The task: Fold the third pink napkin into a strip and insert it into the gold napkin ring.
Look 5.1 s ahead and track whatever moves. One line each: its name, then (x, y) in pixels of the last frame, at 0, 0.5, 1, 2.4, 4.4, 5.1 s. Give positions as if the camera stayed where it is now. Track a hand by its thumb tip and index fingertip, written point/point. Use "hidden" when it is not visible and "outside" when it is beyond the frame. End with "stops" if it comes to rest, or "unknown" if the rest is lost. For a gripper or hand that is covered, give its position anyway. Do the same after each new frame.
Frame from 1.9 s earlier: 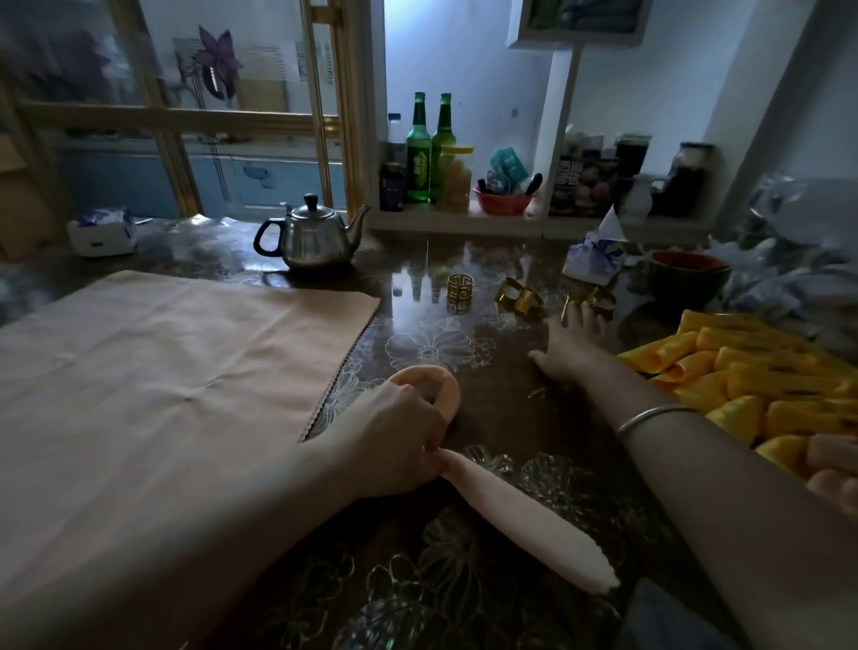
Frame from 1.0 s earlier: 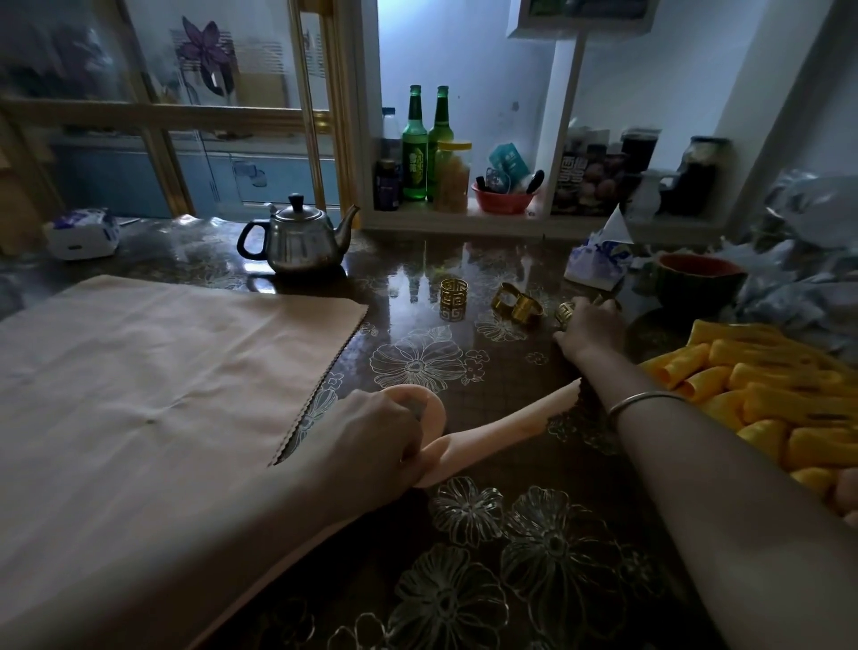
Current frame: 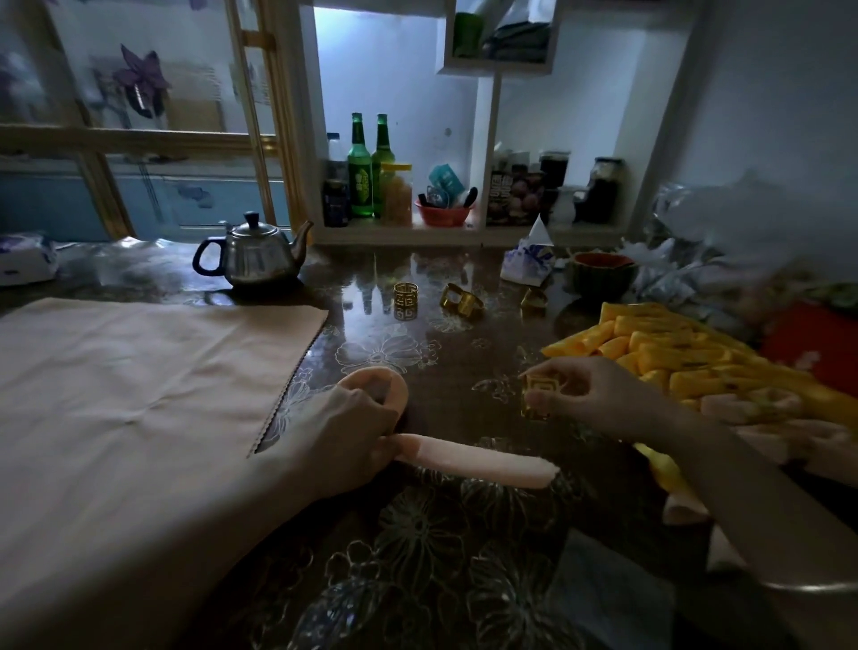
rolled pink napkin: (406, 446) (436, 464) (436, 463) (358, 430) (373, 446) (371, 445)
gold napkin ring: (540, 395) (579, 516) (524, 489) (396, 448) (405, 443) (399, 441)
left hand: (412, 434)/(397, 405) (442, 465)/(413, 438) (434, 486)/(388, 460) (372, 445)/(389, 369) (372, 451)/(391, 423) (365, 450)/(368, 426)
right hand: (527, 394)/(520, 377) (556, 522)/(554, 477) (484, 501)/(502, 447) (383, 458)/(389, 416) (382, 479)/(386, 407) (418, 457)/(409, 424)

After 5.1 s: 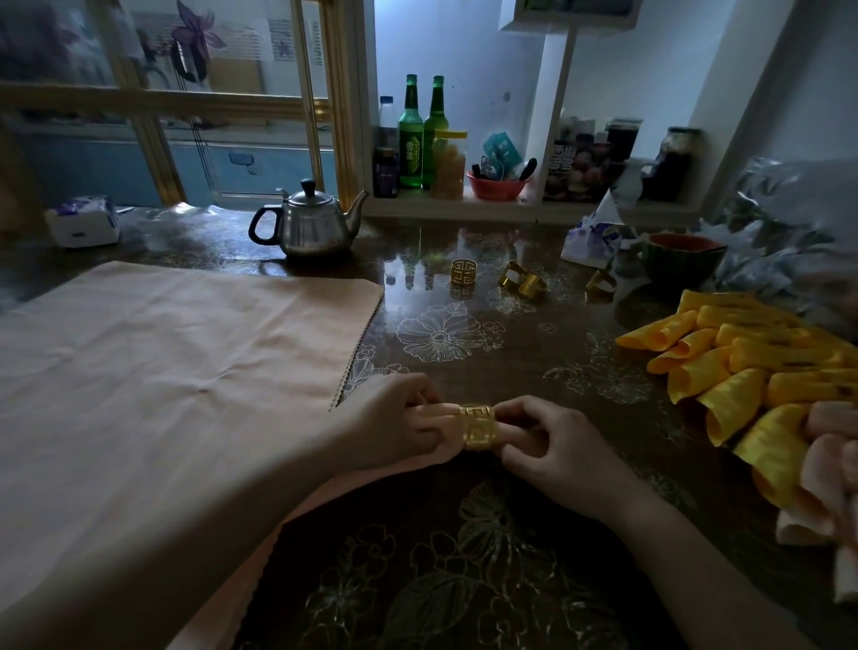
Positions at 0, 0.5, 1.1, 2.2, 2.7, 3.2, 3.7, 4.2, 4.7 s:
rolled pink napkin: (445, 429) (445, 433) (478, 444) (476, 430) (470, 425) (417, 426) (463, 420) (470, 423) (477, 420)
gold napkin ring: (479, 428) (479, 437) (449, 438) (446, 420) (443, 418) (446, 420) (438, 411) (442, 416) (447, 410)
left hand: (438, 433)/(439, 408) (459, 451)/(472, 386) (455, 469)/(461, 416) (453, 446)/(453, 395) (394, 376)/(405, 365) (413, 436)/(424, 405) (419, 437)/(396, 422) (422, 430)/(408, 415) (436, 415)/(418, 408)
right hand: (496, 445)/(486, 409) (487, 446)/(490, 423) (492, 453)/(492, 433) (475, 437)/(475, 417) (493, 400)/(483, 404) (461, 418)/(456, 414) (460, 406)/(479, 407) (477, 404)/(483, 401) (490, 414)/(450, 394)

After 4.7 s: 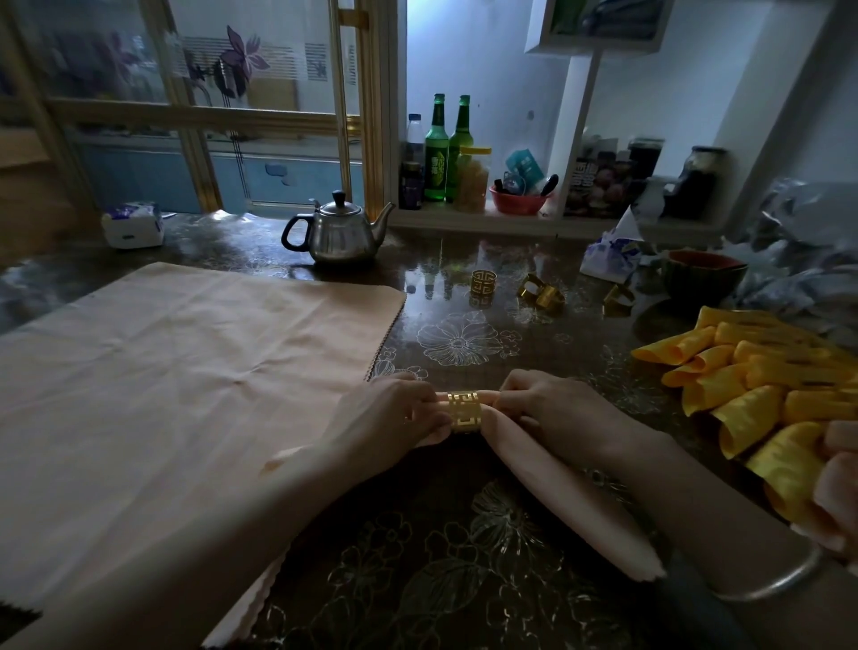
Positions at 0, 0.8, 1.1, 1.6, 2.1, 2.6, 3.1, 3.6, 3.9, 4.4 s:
rolled pink napkin: (492, 421) (443, 408) (449, 398) (456, 398) (534, 411) (700, 414) outside outside outside outside
gold napkin ring: (464, 410) (467, 407) (473, 396) (482, 400) (512, 407) (737, 406) outside outside outside hidden
left hand: (453, 414)/(436, 407) (442, 415)/(419, 375) (456, 418)/(421, 376) (465, 411)/(437, 372) (492, 399)/(471, 389) (713, 410)/(684, 395) outside outside outside (760, 433)/(746, 420)
right hand: (504, 416)/(467, 395) (485, 416)/(482, 386) (491, 403)/(492, 386) (507, 402)/(520, 380) (538, 418)/(546, 411) (752, 413)/(762, 416) outside outside outside (804, 443)/(794, 414)

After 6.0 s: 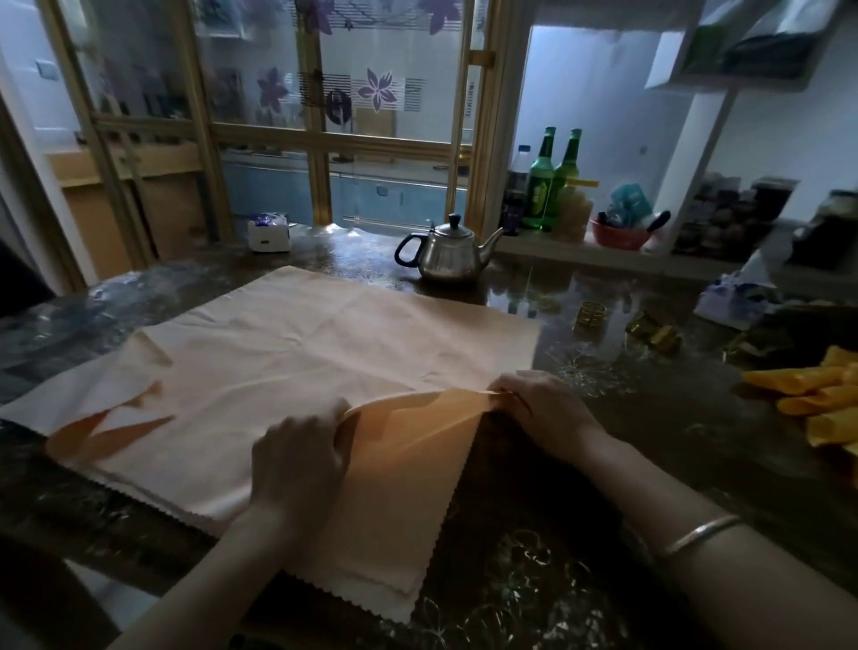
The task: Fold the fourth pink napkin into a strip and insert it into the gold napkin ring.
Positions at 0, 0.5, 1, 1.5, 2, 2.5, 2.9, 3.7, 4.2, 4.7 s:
pink cloth napkin: (315, 375) (533, 486) (550, 457) (546, 460) (535, 460) (495, 471) (502, 464) (497, 460) (469, 446) (453, 446)
right hand: (499, 394)/(486, 395) (685, 515)/(675, 510) (679, 424)/(685, 438) (653, 404)/(671, 411) (662, 411)/(670, 415) (616, 423)/(628, 429) (633, 418)/(632, 429) (645, 413)/(646, 413) (488, 458)/(511, 415) (491, 457)/(509, 415)

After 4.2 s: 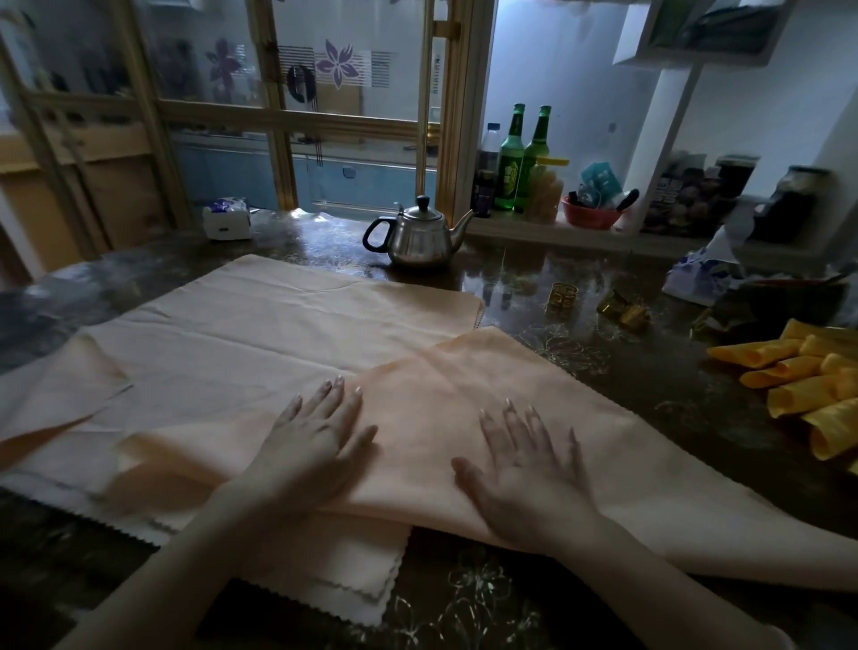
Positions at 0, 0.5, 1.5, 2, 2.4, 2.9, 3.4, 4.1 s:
pink cloth napkin: (442, 436) (426, 437) (495, 457) (493, 443) (487, 433) (482, 428) (478, 439) (483, 440)
left hand: (375, 425)/(363, 378) (274, 420)/(255, 379) (473, 388)/(468, 377) (475, 330)/(470, 327) (478, 339)/(475, 330) (471, 332)/(468, 324) (466, 329)/(468, 328) (476, 340)/(474, 332)
right hand: (460, 448)/(484, 401) (463, 447)/(482, 402) (546, 395)/(549, 376) (509, 349)/(517, 351) (507, 342)/(512, 347) (492, 329)/(491, 323) (491, 340)/(490, 342) (482, 344)/(489, 337)

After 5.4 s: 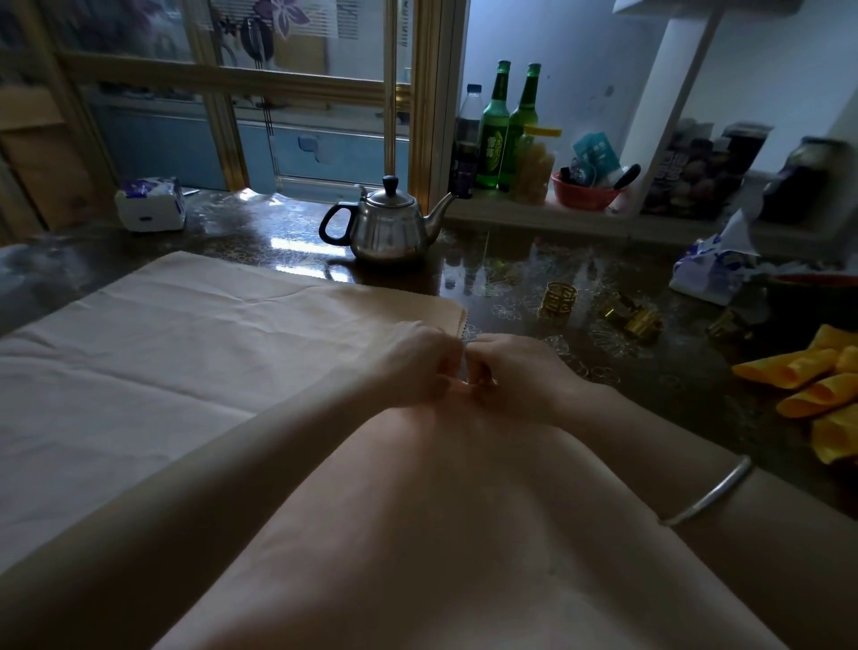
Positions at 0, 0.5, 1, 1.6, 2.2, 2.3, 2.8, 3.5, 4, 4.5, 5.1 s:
pink cloth napkin: (463, 529) (466, 535) (465, 542) (454, 542) (445, 546) (446, 547) (448, 550) (446, 561) (447, 557) (448, 564) (445, 569)
left hand: (450, 374)/(454, 370) (451, 384)/(442, 382) (446, 388)/(445, 377) (442, 398)/(447, 387) (435, 413)/(425, 397) (434, 420)/(425, 398) (438, 442)/(427, 432) (436, 465)/(434, 445) (426, 456)/(442, 439) (421, 479)/(423, 474) (425, 500)/(428, 479)
right hand: (471, 386)/(473, 382) (472, 397)/(468, 391) (478, 392)/(473, 386) (472, 410)/(467, 399) (474, 421)/(477, 412) (473, 426)/(468, 408) (472, 440)/(476, 434) (480, 463)/(474, 454) (475, 461)/(467, 450) (477, 485)/(478, 480) (474, 508)/(474, 492)

